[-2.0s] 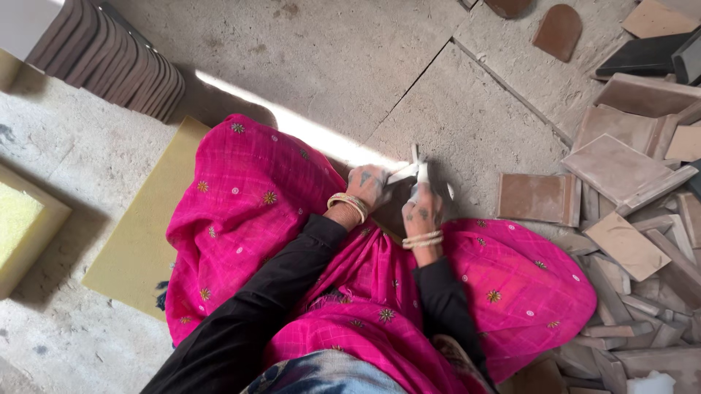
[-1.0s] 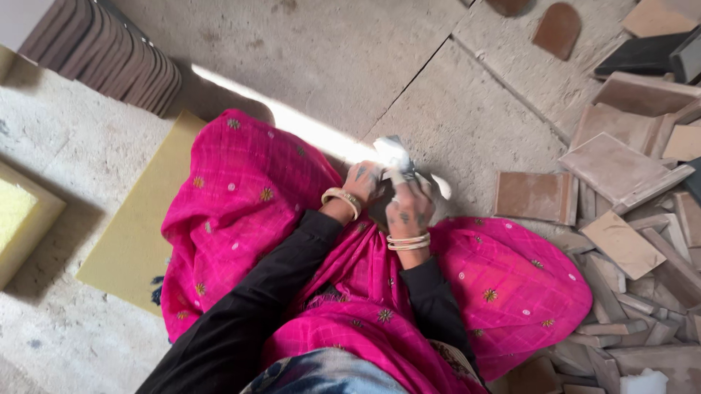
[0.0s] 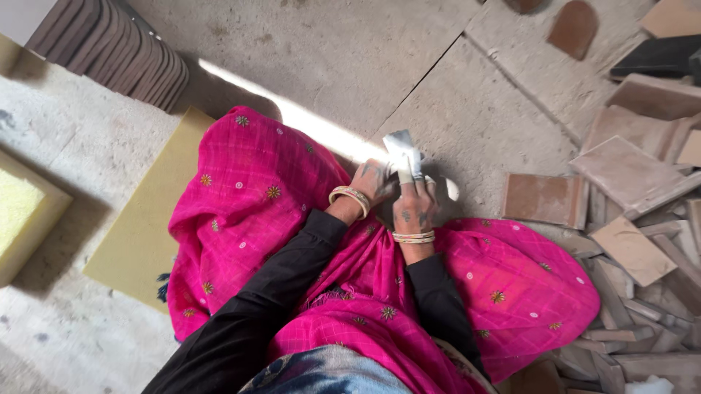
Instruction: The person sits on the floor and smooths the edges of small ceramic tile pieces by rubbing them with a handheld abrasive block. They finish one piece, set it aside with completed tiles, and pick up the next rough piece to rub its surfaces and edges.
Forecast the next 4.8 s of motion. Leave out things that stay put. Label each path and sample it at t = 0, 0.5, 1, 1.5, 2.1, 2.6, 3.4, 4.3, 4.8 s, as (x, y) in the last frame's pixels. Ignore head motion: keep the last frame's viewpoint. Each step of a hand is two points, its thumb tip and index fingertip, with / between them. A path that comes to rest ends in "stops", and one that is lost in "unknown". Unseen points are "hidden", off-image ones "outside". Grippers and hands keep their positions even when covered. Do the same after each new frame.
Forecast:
grey abrasive block: (401, 149) (433, 154) (420, 152) (432, 159) (445, 147) (431, 143) (456, 147) (452, 150) (455, 155)
pale arched tile: (391, 172) (418, 178) (411, 178) (410, 172) (406, 157) (406, 161) (243, 95) outside outside
left hand: (399, 179)/(396, 172) (407, 186)/(406, 180) (409, 190)/(405, 185) (404, 178)/(403, 173) (402, 165)/(401, 161) (405, 170)/(404, 164) (231, 73)/(278, 75) outside (132, 19)/outside
right hand: (407, 190)/(404, 163) (431, 198)/(429, 171) (428, 194)/(428, 166) (426, 193)/(429, 173) (437, 194)/(441, 166) (431, 189)/(436, 180) (457, 173)/(458, 155) (450, 172)/(453, 161) (448, 175)/(452, 167)

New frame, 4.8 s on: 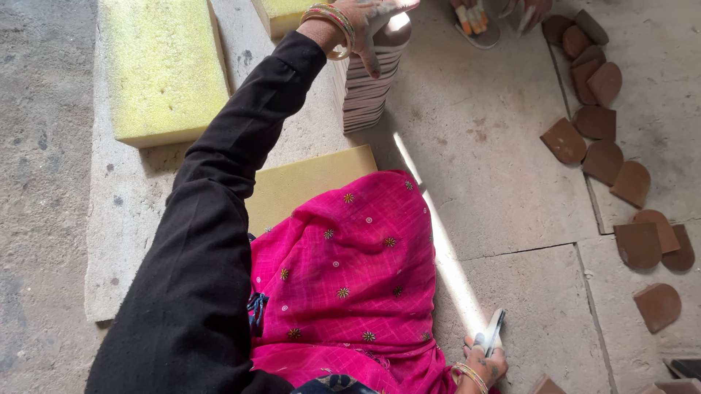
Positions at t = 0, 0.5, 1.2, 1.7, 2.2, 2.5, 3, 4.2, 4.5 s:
grey abrasive block: (494, 328) (492, 329) (493, 325) (474, 313) (482, 309) (486, 312) (483, 313) (438, 319) (441, 305)
pale arched tile: (387, 22) (385, 25) (372, 30) stops
dark brown arched tile: (637, 245) (637, 245) (637, 245) (637, 245) (637, 245) (637, 245) (637, 245) (637, 255) (623, 247)
left hand: (375, 82)/outside (366, 84)/(394, 9) (431, 179)/(447, 152) (452, 301)/(476, 290) (359, 59)/outside (369, 62)/outside (373, 62)/outside (641, 262)/(672, 228) (649, 252)/(658, 206)
right hand: (478, 340)/(484, 336) (476, 340)/(483, 336) (482, 345)/(489, 332) (466, 336)/(471, 319) (471, 326)/(477, 316) (475, 323)/(481, 317) (474, 325)/(479, 319) (430, 327)/(432, 321) (434, 314)/(435, 307)

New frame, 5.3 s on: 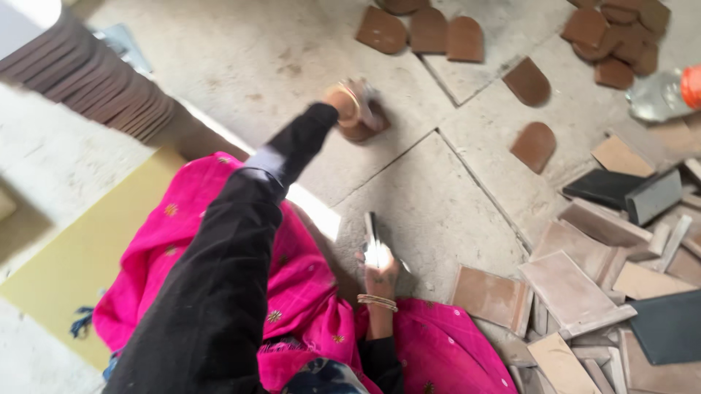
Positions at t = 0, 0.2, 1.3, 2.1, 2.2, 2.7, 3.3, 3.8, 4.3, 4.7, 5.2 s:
grey abrasive block: (372, 231) (379, 229) (373, 259) (387, 234) (393, 222) (404, 205) (380, 218) (401, 206) (392, 238) (384, 221) (384, 195)
dark brown arched tile: (361, 124) (368, 123) (376, 202) (385, 215) (385, 215) (379, 213) (383, 215) (380, 215) (384, 218) (383, 216) (373, 205)
reddish brown arched tile: (373, 113) (376, 112) (359, 119) stops
left hand: (367, 137)/(378, 93) (363, 158)/(380, 104) (367, 245)/(365, 242) (362, 238)/(385, 189) (362, 237)/(385, 190) (359, 230)/(383, 186) (350, 218)/(368, 171) (355, 233)/(372, 195) (356, 238)/(373, 198) (356, 236)/(366, 185) (347, 221)/(363, 168)
right hand: (368, 247)/(370, 236) (375, 243)/(375, 234) (369, 269)/(368, 249) (374, 256)/(380, 235) (378, 238)/(385, 219) (375, 247)/(383, 238) (365, 243)/(364, 231) (372, 254)/(387, 227) (377, 245)/(394, 221) (372, 247)/(379, 222) (369, 234)/(375, 219)

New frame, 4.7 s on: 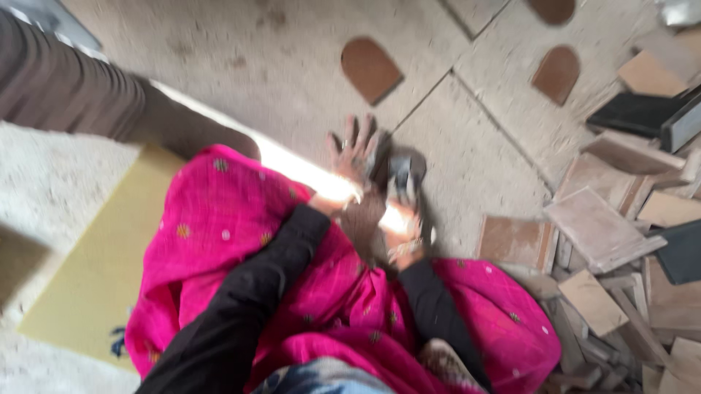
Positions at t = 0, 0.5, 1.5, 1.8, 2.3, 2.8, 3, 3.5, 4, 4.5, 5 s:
grey abrasive block: (401, 174) (398, 147) (406, 153) (414, 148) (408, 191) (397, 147) (392, 157) (389, 164) (420, 178) (411, 155) (409, 178)
left hand: (373, 193)/(377, 139) (362, 180)/(373, 121) (360, 186)/(377, 124) (367, 191)/(371, 125) (368, 198)/(390, 145) (366, 188)/(367, 124) (363, 187)/(367, 121) (363, 188)/(370, 121) (371, 195)/(373, 124) (370, 193)/(372, 124) (372, 198)/(387, 134)
right hand: (391, 202)/(395, 176) (387, 190)/(391, 174) (379, 208)/(387, 183) (402, 192)/(405, 176) (391, 210)/(404, 187) (392, 187)/(390, 163) (389, 187)/(384, 168) (389, 183)/(386, 165) (403, 203)/(418, 177) (393, 194)/(401, 173) (396, 200)/(403, 181)

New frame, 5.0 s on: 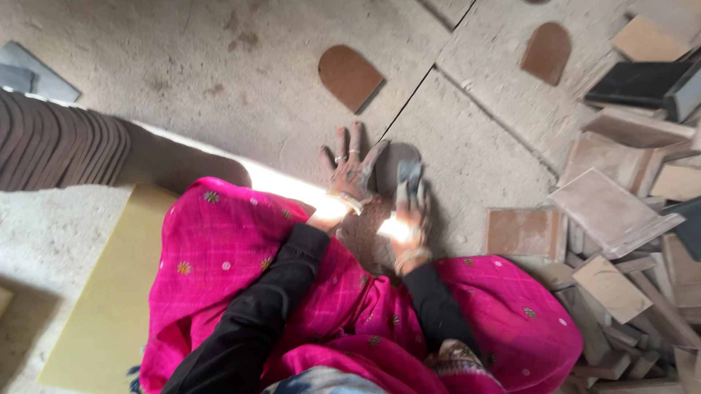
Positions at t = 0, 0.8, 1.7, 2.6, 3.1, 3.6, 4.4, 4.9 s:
grey abrasive block: (409, 177) (393, 141) (394, 195) (399, 150) (399, 155) (392, 149) (422, 159) (396, 173)
left hand: (373, 201)/(380, 136) (374, 198)/(360, 130) (365, 177)/(411, 148) (369, 189)/(360, 171) (372, 196)/(360, 180) (373, 190)/(364, 162) (374, 200)/(365, 175) (368, 188)/(369, 178)
right hand: (398, 201)/(402, 181) (395, 179)/(393, 160) (394, 221)/(391, 212) (386, 201)/(392, 165) (391, 199)/(396, 167) (387, 191)/(394, 162) (394, 208)/(403, 185) (385, 203)/(393, 173)

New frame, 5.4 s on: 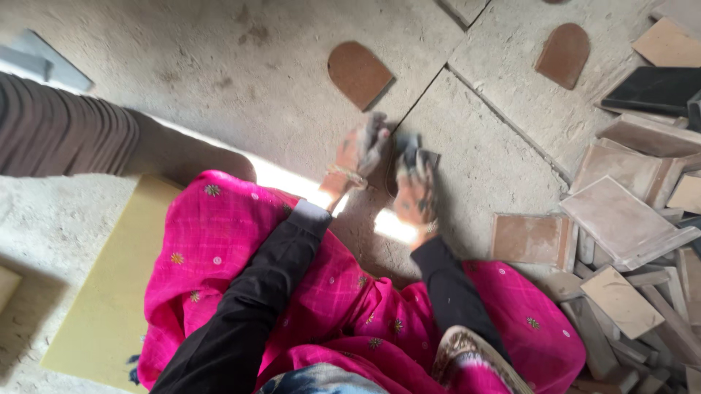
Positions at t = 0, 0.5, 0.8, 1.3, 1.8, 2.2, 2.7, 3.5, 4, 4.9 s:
grey abrasive block: (409, 150) (401, 173) (393, 170) (413, 152) (413, 193) (419, 180) (410, 159) (421, 210) (407, 151) (412, 177)
dark brown arched tile: (414, 174) (408, 176) (408, 176) (408, 176) (406, 177) (405, 174) (402, 175) (408, 161) (394, 174) (408, 177)
left hand: (386, 126)/(384, 114) (396, 138)/(393, 115) (384, 142)/(374, 119) (355, 105)/(364, 107) (376, 160)/(381, 154) (377, 164)/(380, 157) (361, 146)/(364, 132) (392, 177)/(390, 132) (375, 179)/(369, 157) (380, 191)/(376, 166)
right hand: (402, 190)/(400, 168) (385, 207)/(393, 179) (386, 203)/(390, 173) (391, 200)/(397, 172) (389, 217)/(396, 189) (392, 204)/(400, 175) (386, 212)/(390, 183) (425, 249)/(425, 224) (403, 188)/(399, 167) (389, 213)/(394, 190)

